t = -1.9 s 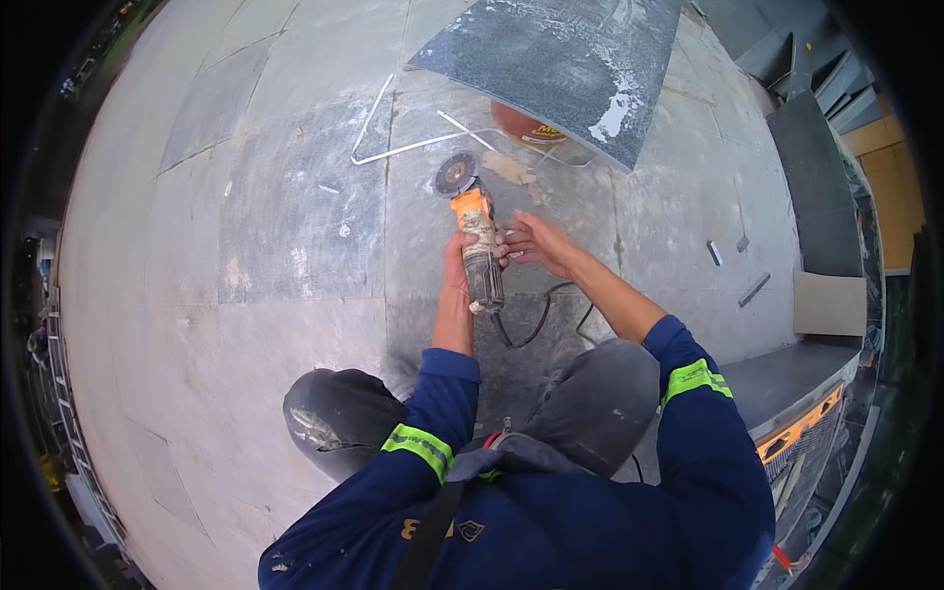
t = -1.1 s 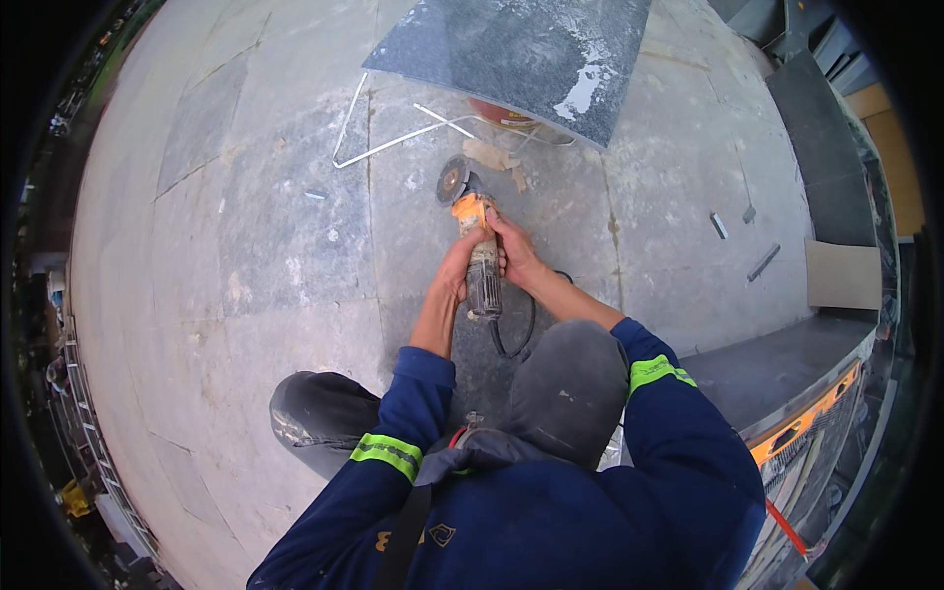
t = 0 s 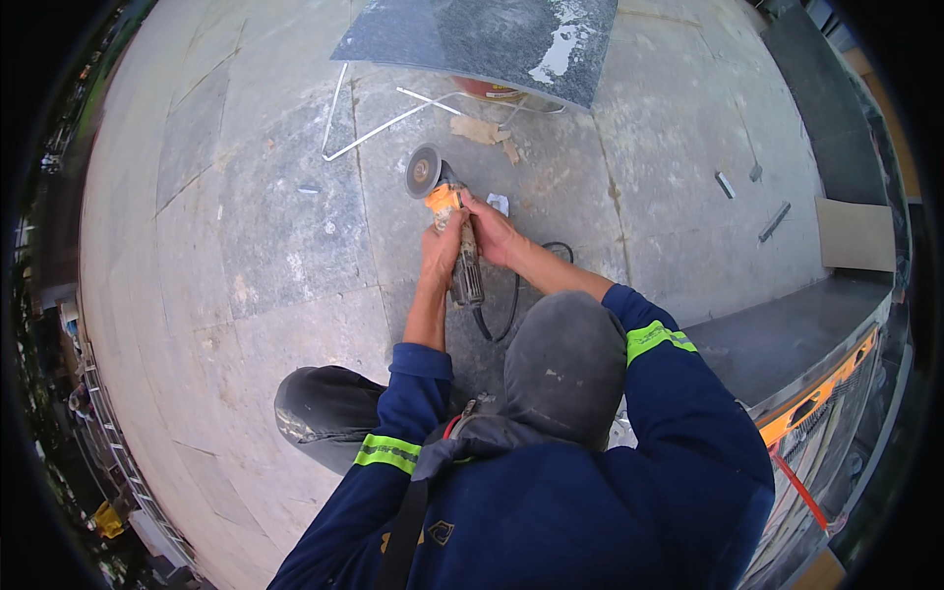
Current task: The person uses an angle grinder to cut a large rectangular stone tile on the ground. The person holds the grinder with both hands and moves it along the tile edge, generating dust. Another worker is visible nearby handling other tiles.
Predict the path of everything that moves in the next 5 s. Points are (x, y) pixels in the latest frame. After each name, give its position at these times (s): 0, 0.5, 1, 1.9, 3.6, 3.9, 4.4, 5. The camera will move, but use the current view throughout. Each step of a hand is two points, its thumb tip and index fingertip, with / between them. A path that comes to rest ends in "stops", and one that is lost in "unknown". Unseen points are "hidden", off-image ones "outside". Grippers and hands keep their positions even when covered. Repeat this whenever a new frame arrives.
orange angle grinder: (450, 221) (458, 238) (459, 237) (462, 238) (373, 282) (371, 279) (410, 247) (428, 254)
left hand: (463, 210)/(467, 227) (466, 224)/(469, 246) (461, 218)/(471, 237) (464, 219)/(475, 240) (384, 271)/(380, 287) (376, 269)/(379, 278) (425, 242)/(417, 244) (447, 249)/(436, 248)
right hand: (466, 187)/(443, 197) (537, 219)/(538, 206) (479, 232)/(479, 227) (479, 234)/(476, 222) (562, 174)/(566, 157) (563, 199)/(564, 188) (514, 209)/(514, 205) (524, 160)/(529, 150)

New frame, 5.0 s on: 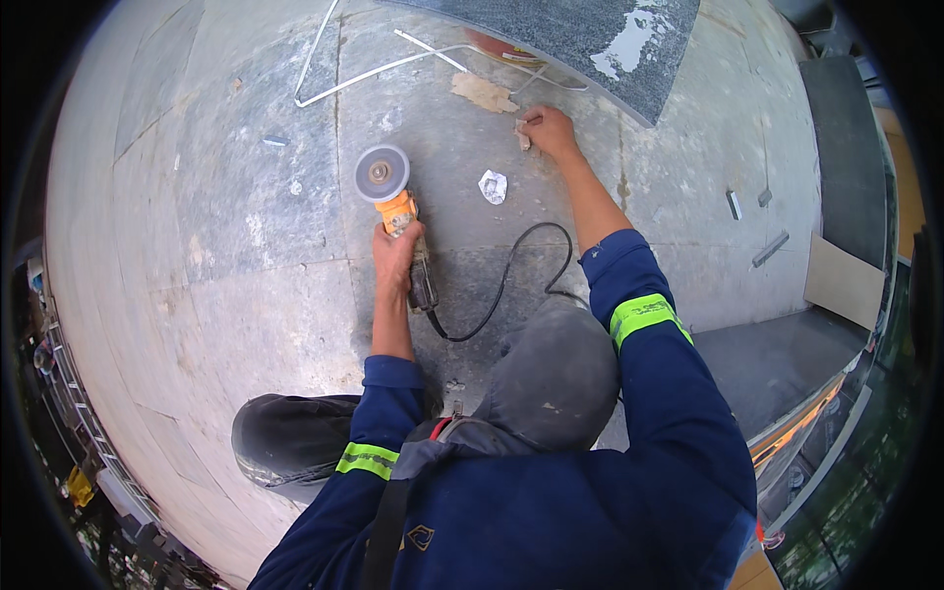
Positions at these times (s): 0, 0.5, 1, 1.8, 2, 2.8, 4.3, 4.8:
orange angle grinder: (400, 227) (388, 232) (372, 239) (399, 226) (414, 225) (421, 225) (423, 222) (427, 230)
small tan scrap: (522, 136) (574, 136) stops
thin wooden splinter: hidden hidden (541, 147) (520, 157) (470, 192) (453, 210) (456, 196) hidden
left hand: (422, 224)/(410, 219) (406, 229)/(391, 229) (387, 234)/(373, 235) (412, 225)/(404, 223) (418, 220)/(421, 215) (433, 216)/(420, 217) (427, 214)/(429, 213) (435, 221)/(437, 225)
right hand: (521, 127)/(528, 116) (585, 136)/(589, 130) (532, 150)/(541, 148) (516, 157)/(508, 153) (470, 196)/(462, 193) (454, 211)/(449, 204) (457, 199)/(449, 191) (434, 209)/(444, 186)

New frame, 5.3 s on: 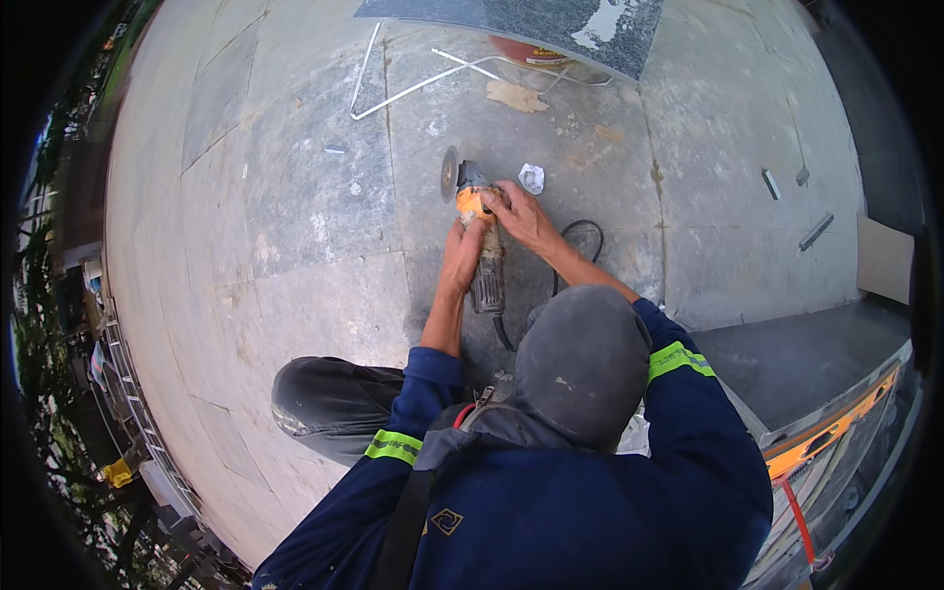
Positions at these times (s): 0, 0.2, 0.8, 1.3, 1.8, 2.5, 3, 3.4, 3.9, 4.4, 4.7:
orange angle grinder: (478, 226) (483, 222) (477, 225) (477, 224) (479, 223) (489, 220) (483, 216) (488, 213) (478, 194) (509, 149) (513, 138)
left hand: (483, 214)/(486, 217) (484, 213)/(488, 217) (480, 213)/(485, 219) (476, 213)/(482, 217) (470, 215)/(486, 221) (482, 207)/(484, 217) (481, 205)/(479, 216) (489, 204)/(487, 210) (487, 183)/(473, 191) (500, 126)/(522, 125) (523, 122)/(528, 119)
right hand: (486, 194)/(496, 186) (486, 193)/(498, 183) (514, 201)/(508, 195) (499, 217)/(494, 209) (498, 218)/(495, 209) (504, 213)/(505, 207) (505, 210)/(505, 205) (506, 206)/(506, 202) (501, 229)/(508, 207) (535, 218)/(538, 183) (572, 210)/(556, 136)

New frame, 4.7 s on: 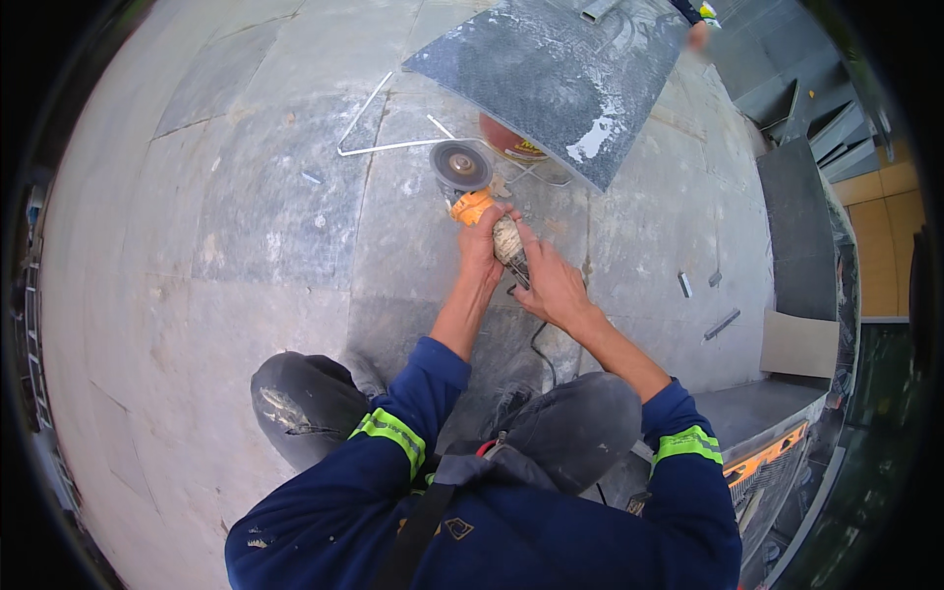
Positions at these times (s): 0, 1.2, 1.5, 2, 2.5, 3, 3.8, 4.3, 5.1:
orange angle grinder: (488, 217) (527, 191) (528, 192) (521, 184) (516, 177) (505, 163) (518, 176) stops
left hand: (500, 206)/(502, 203) (538, 173)/(534, 168) (537, 176)/(536, 168) (532, 169)/(532, 164) (528, 164)/(528, 161) (522, 152)/(520, 150) (533, 163)/(531, 161) (527, 160)/(525, 156) (527, 156)/(525, 153)
right hand: (523, 285)/(525, 223) (565, 252)/(561, 187) (569, 252)/(565, 187) (564, 244)/(563, 184) (558, 240)/(558, 181) (551, 229)/(551, 172) (563, 238)/(561, 180) (558, 239)/(555, 173) (561, 236)/(553, 170)

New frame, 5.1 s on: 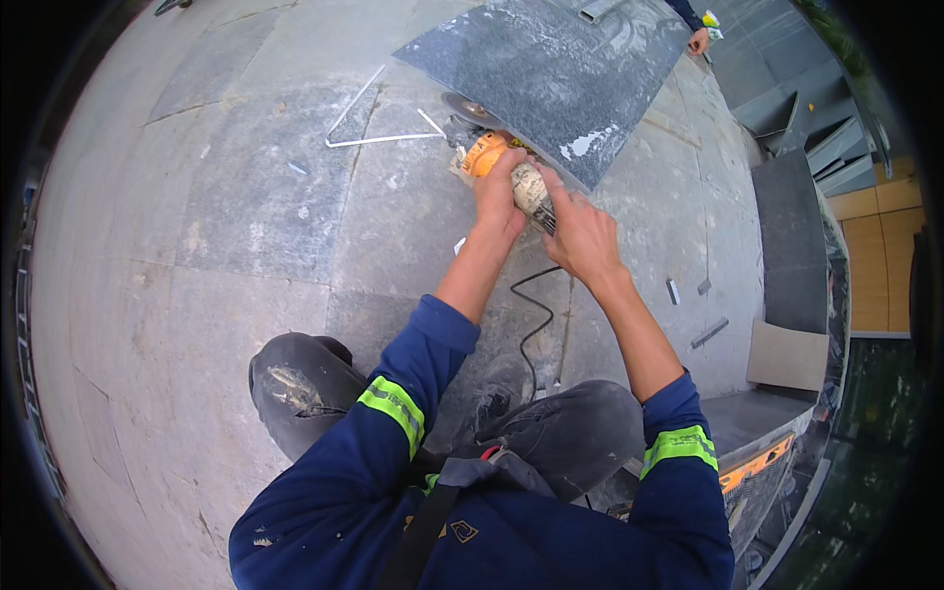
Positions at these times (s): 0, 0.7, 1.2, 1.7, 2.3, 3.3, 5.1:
orange angle grinder: (507, 168) (520, 183) (503, 164) (526, 190) (499, 165) (508, 171) (531, 200)
left hand: (520, 150)/(519, 148) (532, 169)/(531, 167) (515, 148)/(515, 147) (538, 176)/(537, 175) (514, 149)/(514, 147) (520, 155)/(520, 152) (544, 187)/(544, 187)
right hand: (552, 234)/(546, 166) (566, 253)/(561, 184) (550, 232)/(543, 164) (569, 260)/(567, 192) (549, 233)/(543, 166) (556, 238)/(549, 172) (575, 273)/(575, 204)

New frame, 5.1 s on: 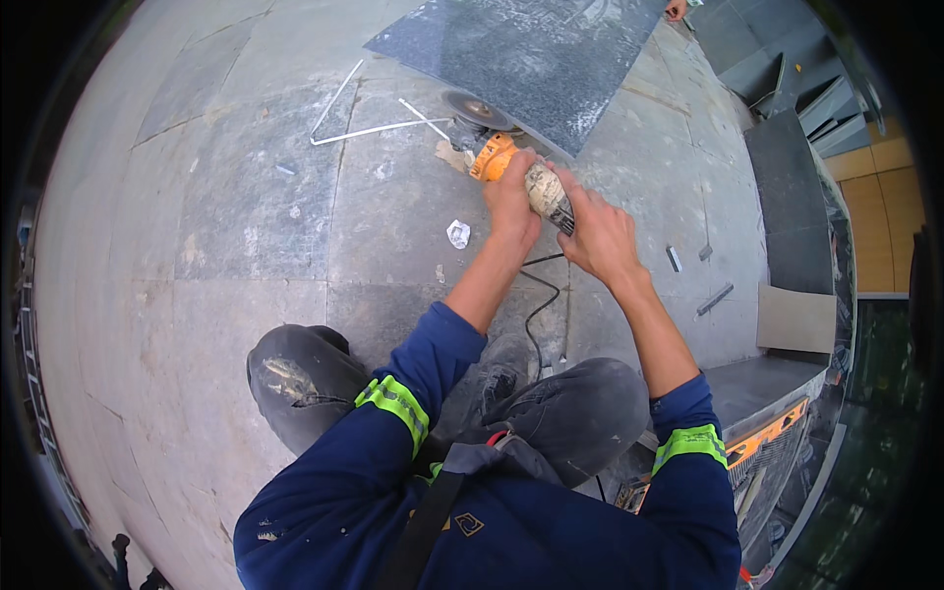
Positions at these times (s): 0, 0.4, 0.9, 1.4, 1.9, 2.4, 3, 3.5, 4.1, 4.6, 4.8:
orange angle grinder: (518, 168) (504, 152) (508, 155) (511, 157) (493, 144) (500, 155) (507, 147) (522, 160) (507, 145) (522, 161) (517, 155)
left hand: (529, 154)/(530, 154) (514, 134)/(514, 133) (520, 137)/(516, 136) (524, 142)/(522, 142) (495, 124)/(501, 123) (508, 137)/(515, 139) (516, 130)/(515, 130) (534, 145)/(533, 147) (517, 127)/(514, 126) (534, 144)/(532, 145) (529, 138)/(525, 138)
right hand: (570, 238)/(562, 169) (557, 213)/(547, 150) (559, 221)/(553, 154) (564, 226)/(560, 160) (547, 204)/(537, 144) (560, 220)/(551, 157) (556, 212)/(552, 150) (571, 227)/(568, 163) (555, 209)/(551, 147) (572, 229)/(569, 164) (565, 220)/(563, 158)

